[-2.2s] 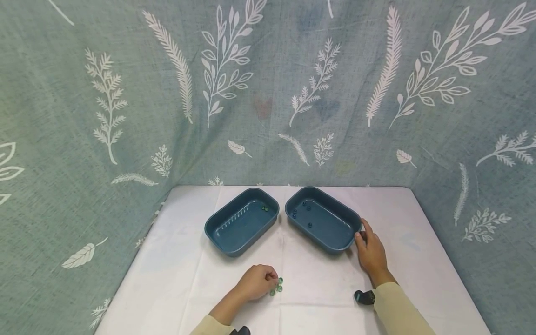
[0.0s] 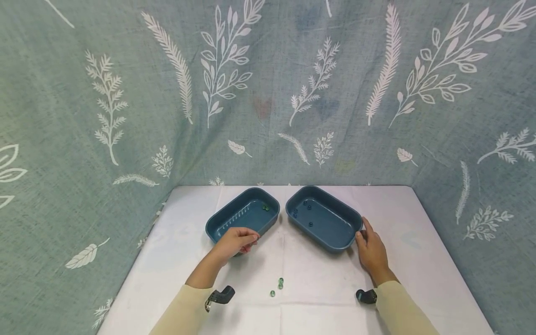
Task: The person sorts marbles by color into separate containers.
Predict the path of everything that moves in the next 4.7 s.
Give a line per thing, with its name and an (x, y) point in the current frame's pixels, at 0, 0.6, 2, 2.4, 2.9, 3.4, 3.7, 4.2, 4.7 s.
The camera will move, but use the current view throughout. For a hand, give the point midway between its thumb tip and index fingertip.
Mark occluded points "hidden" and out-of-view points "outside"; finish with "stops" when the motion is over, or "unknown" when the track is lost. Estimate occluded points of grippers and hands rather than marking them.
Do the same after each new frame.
green glass marble: (257, 239) (250, 228) hidden hidden hidden hidden hidden (226, 218) (226, 218)
left hand: (248, 236) (241, 224) (243, 215) (243, 216) (242, 213) (243, 214) (249, 227) (263, 260) (264, 275)

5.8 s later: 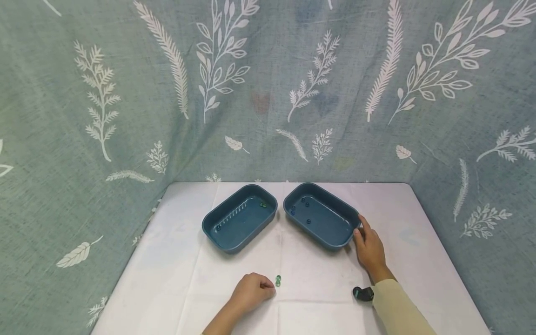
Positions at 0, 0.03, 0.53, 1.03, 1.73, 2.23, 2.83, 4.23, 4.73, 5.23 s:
green glass marble: (270, 291) (270, 291) (270, 291) hidden hidden (267, 315) (256, 266) (251, 208) (249, 205) hidden

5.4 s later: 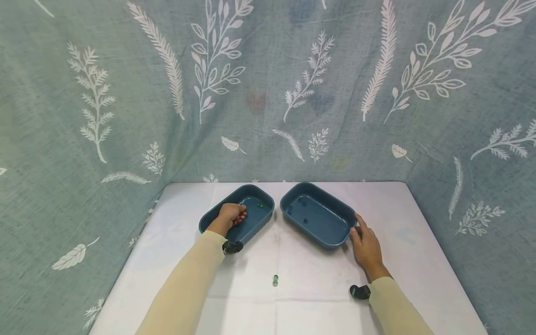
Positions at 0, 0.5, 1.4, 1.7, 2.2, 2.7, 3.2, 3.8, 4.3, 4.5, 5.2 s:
left hand: (236, 209) (237, 210) (243, 206) (246, 212) (255, 227) (258, 240) (261, 258) (266, 270) (269, 276) (269, 275) (261, 263)

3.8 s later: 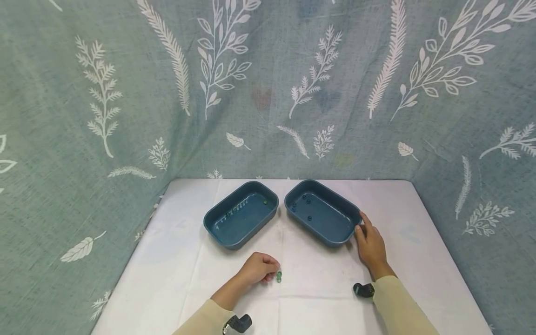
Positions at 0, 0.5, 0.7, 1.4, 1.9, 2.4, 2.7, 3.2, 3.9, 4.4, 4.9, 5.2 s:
green glass marble: (279, 274) (279, 275) (279, 275) (274, 266) (271, 252) (263, 234) (260, 223) (256, 213) hidden hidden hidden hidden
left hand: (270, 266) (273, 272) (273, 272) (265, 260) (263, 246) (255, 230) (252, 220) (247, 209) (246, 205) (241, 208) stops

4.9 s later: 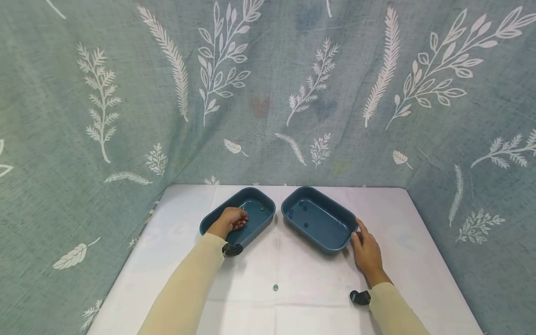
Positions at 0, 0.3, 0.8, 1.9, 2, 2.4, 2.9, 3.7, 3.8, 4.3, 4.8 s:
left hand: (238, 214) (237, 214) (235, 212) (253, 231) (254, 235) (258, 253) (263, 273) (272, 285) (272, 285) (270, 280) (269, 279)

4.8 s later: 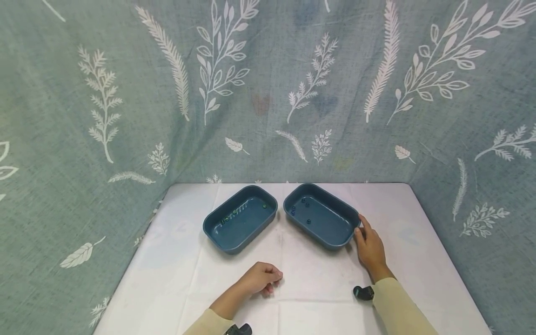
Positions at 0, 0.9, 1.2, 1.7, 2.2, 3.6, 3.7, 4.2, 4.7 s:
green glass marble: (279, 279) (272, 265) (268, 255) (256, 238) (250, 220) hidden hidden hidden hidden
left hand: (272, 276) (266, 260) (260, 251) (247, 234) (241, 216) (241, 206) stops

